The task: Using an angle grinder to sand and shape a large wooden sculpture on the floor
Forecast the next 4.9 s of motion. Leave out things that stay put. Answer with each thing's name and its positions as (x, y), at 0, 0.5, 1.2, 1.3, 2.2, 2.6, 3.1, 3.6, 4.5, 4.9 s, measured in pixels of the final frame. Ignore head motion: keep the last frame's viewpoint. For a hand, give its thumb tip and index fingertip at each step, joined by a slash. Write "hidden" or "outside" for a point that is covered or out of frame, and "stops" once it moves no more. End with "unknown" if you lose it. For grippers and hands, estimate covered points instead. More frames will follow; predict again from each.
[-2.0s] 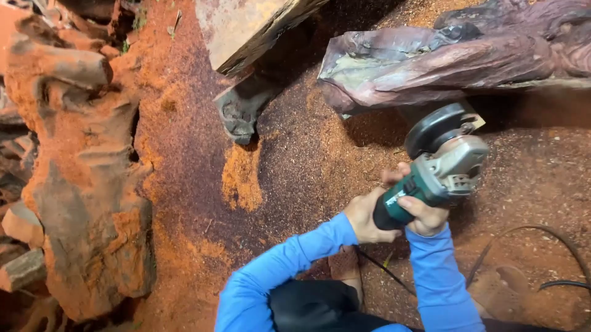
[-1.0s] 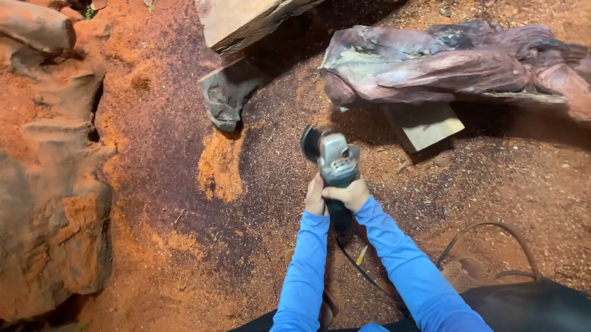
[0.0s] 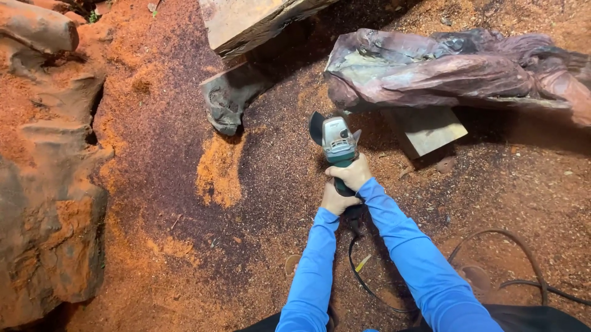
green and silver angle grinder: (341, 155) (349, 152) (350, 147) (350, 143) (362, 145) (366, 148) (373, 150) (378, 154) (380, 148) (390, 151)
left hand: (363, 200)/(350, 178) (370, 197)/(355, 179) (367, 195)/(357, 178) (366, 192)/(356, 175) (378, 192)/(368, 175) (386, 195)/(375, 175) (390, 198)/(380, 178) (391, 203)/(382, 182) (395, 198)/(385, 178) (396, 202)/(387, 181)
right hand: (326, 170)/(335, 161) (333, 171)/(340, 157) (336, 169)/(345, 152) (333, 162)/(342, 148) (345, 162)/(356, 150) (349, 168)/(357, 155) (354, 168)/(363, 158) (359, 171)/(370, 160) (361, 167)/(372, 156) (364, 168)/(377, 156)

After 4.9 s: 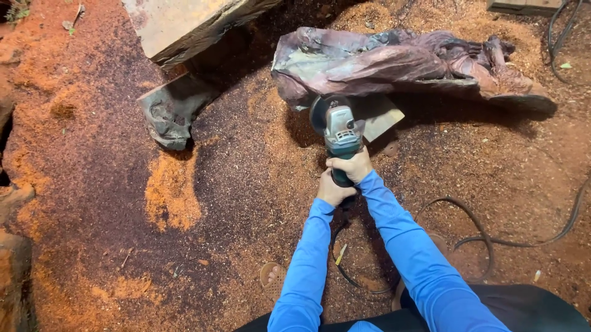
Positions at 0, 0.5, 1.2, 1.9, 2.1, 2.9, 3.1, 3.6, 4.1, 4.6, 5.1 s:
green and silver angle grinder: (344, 144) (334, 143) (333, 141) (306, 138) (307, 133) (324, 142) (333, 144) (315, 142) (329, 144) stops
left hand: (356, 190)/(345, 173) (356, 187)/(343, 169) (357, 187)/(343, 172) (339, 179)/(329, 161) (338, 179)/(327, 161) (354, 187)/(341, 173) (354, 190)/(343, 176) (345, 186)/(332, 169) (351, 192)/(340, 178) stops
right hand: (323, 162)/(333, 149) (318, 158)/(327, 149) (314, 160)/(327, 149) (289, 157)/(299, 148) (289, 153)/(299, 144) (311, 163)/(320, 155) (316, 162)/(325, 154) (304, 164)/(311, 154) (315, 164)/(321, 152) (318, 159)/(326, 147) (320, 167)/(324, 155)

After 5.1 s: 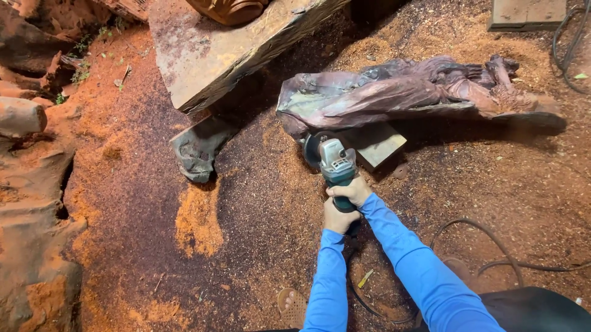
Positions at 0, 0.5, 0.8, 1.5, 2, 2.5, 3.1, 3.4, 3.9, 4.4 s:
green and silver angle grinder: (338, 172) (326, 171) (321, 169) (335, 168) (335, 168) (343, 169) (364, 172) (345, 166) (347, 171) (352, 170)
left hand: (361, 213)/(349, 201) (359, 213)/(345, 199) (353, 209)/(339, 193) (359, 212)/(347, 197) (360, 211)/(349, 198) (365, 210)/(353, 196) (414, 207)/(395, 188) (394, 200)/(378, 181) (394, 203)/(379, 187) (397, 205)/(381, 188)
right hand: (327, 193)/(330, 182) (316, 194)/(323, 183) (310, 189)/(318, 180) (322, 189)/(329, 179) (326, 192)/(332, 177) (330, 190)/(335, 182) (357, 195)/(365, 182) (337, 186)/(343, 172) (345, 192)/(350, 179) (344, 190)/(350, 178)

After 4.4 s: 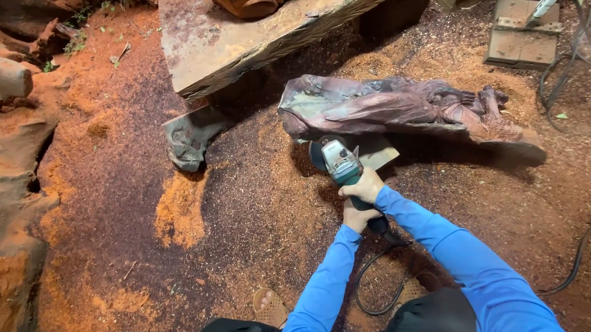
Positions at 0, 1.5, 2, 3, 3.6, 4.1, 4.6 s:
green and silver angle grinder: (345, 172) (365, 174) (363, 174) (357, 176) (365, 172) (368, 175) (373, 174)
left hand: (385, 211)/(371, 194) (398, 218)/(382, 200) (400, 220)/(384, 201) (398, 218)/(381, 200) (402, 217)/(383, 197) (398, 216)/(384, 200) (398, 218)/(385, 203)
right hand: (336, 191)/(343, 180) (355, 195)/(360, 184) (353, 195)/(358, 185) (349, 197)/(355, 184) (353, 193)/(359, 182) (358, 195)/(361, 184) (361, 195)/(366, 181)

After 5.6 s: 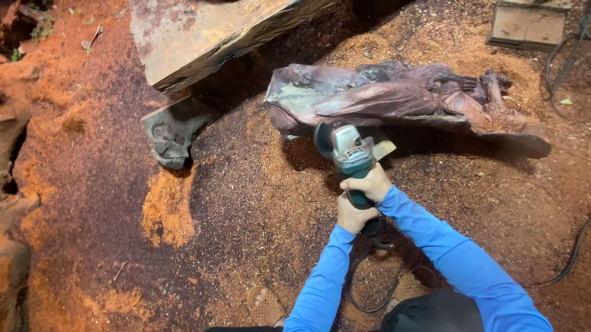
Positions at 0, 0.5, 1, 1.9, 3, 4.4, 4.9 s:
green and silver angle grinder: (354, 161) (326, 167) (312, 158) (290, 158) (304, 159) (354, 168) (340, 166)
left hand: (384, 210)/(370, 195) (373, 207)/(356, 191) (353, 202)/(340, 180) (314, 209)/(313, 186) (321, 215)/(317, 193) (362, 216)/(353, 197) (346, 214)/(335, 195)
right hand: (340, 184)/(346, 173) (317, 190)/(324, 177) (298, 180)/(311, 165) (272, 177)/(291, 165) (284, 174)/(296, 166) (335, 185)/(356, 154) (317, 185)/(324, 174)

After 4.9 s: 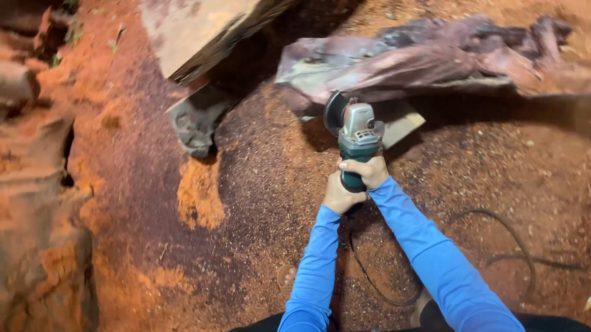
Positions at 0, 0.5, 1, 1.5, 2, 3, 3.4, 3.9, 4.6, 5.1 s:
green and silver angle grinder: (358, 146) (308, 153) (317, 150) (309, 151) (325, 174) (254, 101) (246, 80) (275, 90) (257, 83) (277, 76)
left hand: (367, 195)/(355, 176) (339, 198)/(329, 177) (341, 197)/(331, 181) (337, 195)/(326, 180) (343, 226)/(332, 204) (230, 154)/(239, 144) (228, 135)/(238, 129) (259, 156)/(265, 149) (250, 147)/(257, 140) (263, 135)/(269, 130)
right hand: (335, 167)/(342, 155) (293, 173)/(305, 163) (299, 167)/(308, 158) (296, 170)/(305, 164) (306, 194)/(319, 178) (228, 107)/(245, 113) (219, 81)/(230, 88) (236, 71)/(244, 83) (221, 73)/(232, 81) (245, 70)/(257, 82)

